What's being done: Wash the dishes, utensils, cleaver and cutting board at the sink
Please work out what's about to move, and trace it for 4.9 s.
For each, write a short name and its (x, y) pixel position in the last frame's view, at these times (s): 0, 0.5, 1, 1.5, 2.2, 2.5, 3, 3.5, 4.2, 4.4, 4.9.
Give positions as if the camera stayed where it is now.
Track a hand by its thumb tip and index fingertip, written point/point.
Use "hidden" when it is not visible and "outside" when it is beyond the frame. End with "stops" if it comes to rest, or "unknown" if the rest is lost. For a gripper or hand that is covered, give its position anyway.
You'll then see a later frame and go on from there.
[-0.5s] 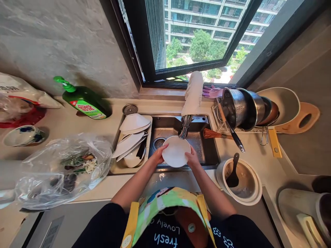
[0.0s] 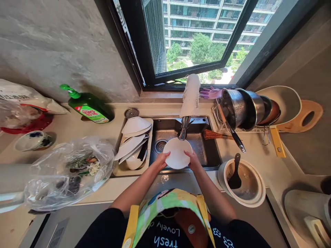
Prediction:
small white bowl: (177, 153) (175, 159) (176, 151) (178, 153) (180, 151) (176, 155) (180, 157) (176, 154) (177, 149) (175, 153) (179, 159)
left hand: (173, 152)/(173, 149) (174, 142)/(181, 143) (163, 148)/(172, 146) (174, 152)/(169, 145) (188, 163)/(191, 158) (186, 158)/(188, 151) (171, 144)/(175, 140) (166, 151)/(176, 150) (167, 145)/(174, 145) (166, 147)/(173, 148) (172, 147)/(177, 143)
right hand: (186, 148)/(184, 145) (176, 158)/(178, 156) (186, 151)/(188, 147) (184, 152)/(182, 147) (190, 148)/(185, 147) (188, 150)/(184, 147) (184, 154)/(181, 154) (182, 151)/(184, 153) (172, 163)/(169, 156) (185, 155)/(183, 145) (183, 160)/(180, 156)

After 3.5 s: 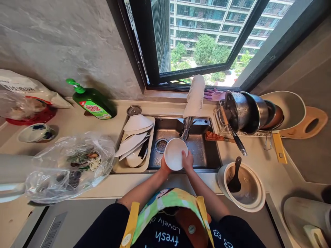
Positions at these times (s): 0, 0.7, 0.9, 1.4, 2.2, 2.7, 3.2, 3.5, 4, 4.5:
left hand: (167, 150)/(177, 150) (167, 144)/(175, 144) (167, 146)/(173, 147) (173, 147)/(178, 142) (172, 153)/(173, 150) (187, 159)/(188, 154) (181, 161)/(183, 160) (173, 146)/(177, 141) (166, 147)/(176, 148) (167, 146)/(172, 146)
right hand: (183, 151)/(184, 153) (172, 162)/(169, 155) (185, 155)/(184, 145) (183, 160)/(180, 156) (184, 153)/(182, 147) (187, 148)/(184, 146) (189, 148)/(185, 146) (186, 153)/(182, 155) (184, 150)/(183, 153) (197, 130)/(195, 128)

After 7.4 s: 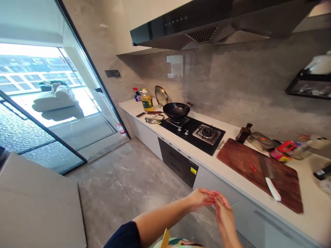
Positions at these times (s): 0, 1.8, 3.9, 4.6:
left hand: (214, 197)/(215, 196) (328, 181)/(324, 178) unknown
right hand: (213, 195)/(214, 191) (328, 184)/(324, 186) unknown

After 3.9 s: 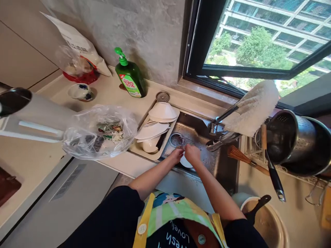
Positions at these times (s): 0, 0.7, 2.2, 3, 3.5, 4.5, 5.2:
clear patterned glass cup: (178, 143) (185, 160) (190, 154) (192, 153) (197, 148) (195, 148) (197, 156)
right hand: (185, 147)/(184, 149) (182, 174)/(177, 161) (172, 166)/(179, 151) (188, 156)/(182, 156) (191, 154)/(187, 150) (185, 152)/(185, 144) (212, 147)/(206, 150)

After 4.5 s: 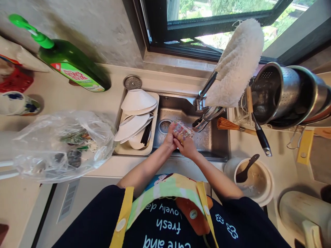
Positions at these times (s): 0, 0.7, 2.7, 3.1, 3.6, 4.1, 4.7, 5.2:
clear patterned glass cup: (183, 132) (187, 139) (193, 148) (191, 141) (186, 136) (192, 139) (191, 138) (186, 135)
left hand: (173, 121)/(182, 124) (185, 135)/(189, 142) (195, 158)/(197, 140) (188, 135)/(190, 136) (177, 129)/(186, 131) (184, 131)/(191, 135) (185, 129)/(189, 134) (176, 127)/(184, 130)
right hand: (173, 140)/(171, 132) (200, 126)/(195, 131) unknown

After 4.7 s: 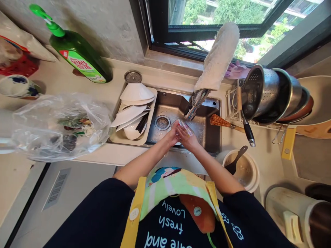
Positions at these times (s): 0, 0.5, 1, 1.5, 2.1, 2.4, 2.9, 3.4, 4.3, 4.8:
clear patterned glass cup: (185, 130) (179, 126) (180, 131) (181, 130) (182, 132) (176, 136) (186, 129) (185, 131) (181, 130) (178, 128)
left hand: (179, 121)/(182, 126) (171, 118)/(178, 122) (174, 121)/(179, 124) (175, 122)/(178, 126) (179, 126)/(177, 125) (178, 128)/(180, 127) (181, 125)/(183, 120) (181, 119)/(185, 123) (176, 127)/(174, 122) (174, 122)/(173, 122)
right hand: (178, 139)/(173, 130) (179, 133)/(173, 127) (173, 137)/(169, 127) (175, 141)/(170, 133) (176, 137)/(175, 131) (178, 139)/(177, 140) (183, 127)/(191, 122) (192, 125)/(187, 123) (193, 119)/(189, 120) (203, 102)/(201, 104)

